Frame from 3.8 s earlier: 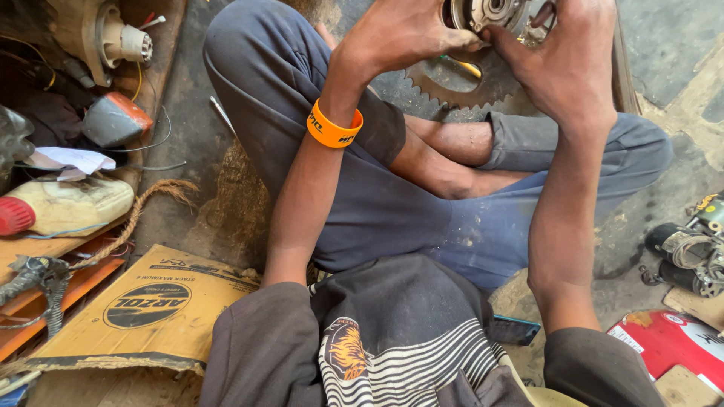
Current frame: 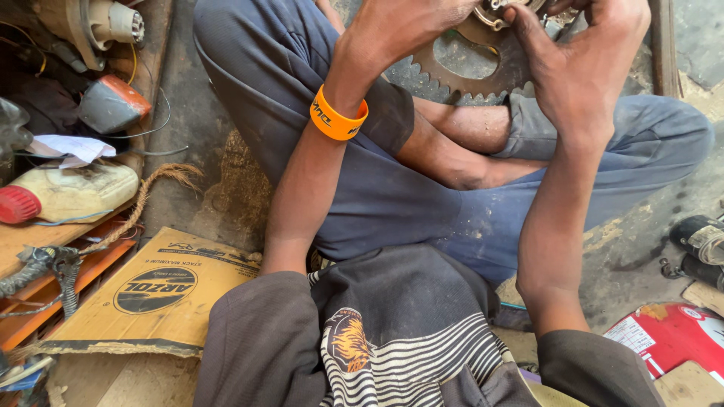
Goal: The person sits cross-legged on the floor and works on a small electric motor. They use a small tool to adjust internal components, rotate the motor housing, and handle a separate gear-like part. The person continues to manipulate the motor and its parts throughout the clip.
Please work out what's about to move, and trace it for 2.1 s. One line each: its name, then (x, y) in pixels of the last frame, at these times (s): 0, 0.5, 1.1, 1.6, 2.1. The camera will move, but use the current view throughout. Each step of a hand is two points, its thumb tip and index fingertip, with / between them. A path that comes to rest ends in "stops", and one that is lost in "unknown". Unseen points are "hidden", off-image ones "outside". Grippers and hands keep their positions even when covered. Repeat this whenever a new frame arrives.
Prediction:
right hand: (521, 21)/(548, 12) (528, 17)/(542, 9) (562, 11)/outside (560, 10)/outside (559, 10)/outside

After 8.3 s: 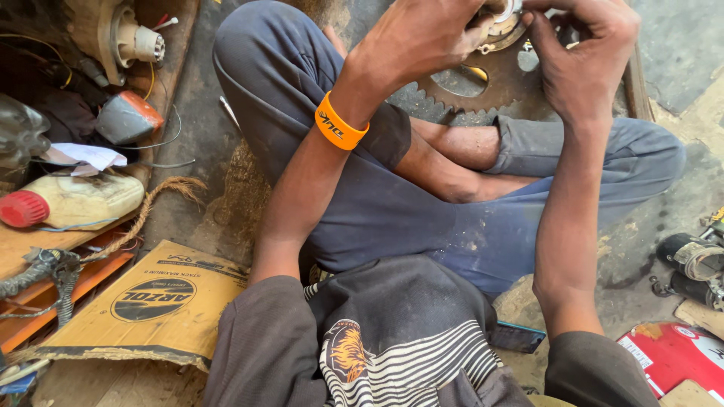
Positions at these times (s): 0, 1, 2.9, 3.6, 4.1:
left hand: (492, 23)/(496, 0) (495, 33)/(498, 12) (491, 39)/outside (496, 46)/outside (491, 33)/outside
right hand: (539, 21)/(532, 7) (607, 17)/(623, 12) outside outside (603, 29)/(608, 15)

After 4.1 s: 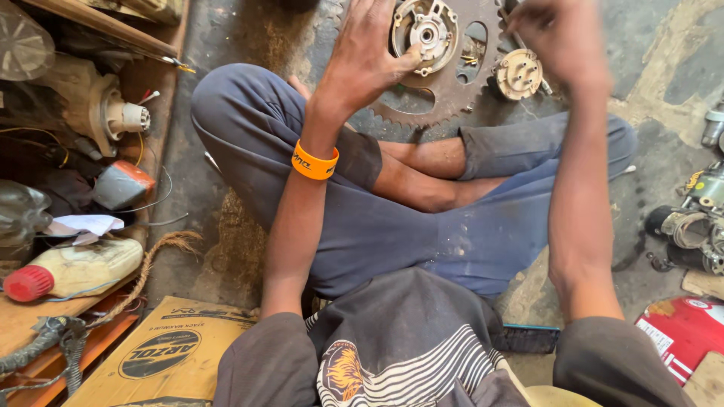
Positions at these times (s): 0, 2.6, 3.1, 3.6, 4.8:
left hand: (418, 47)/outside (401, 47)/(412, 30) unknown
right hand: (519, 24)/(519, 12) (439, 60)/(439, 54) (509, 67)/(511, 61) (511, 43)/(515, 36) unknown

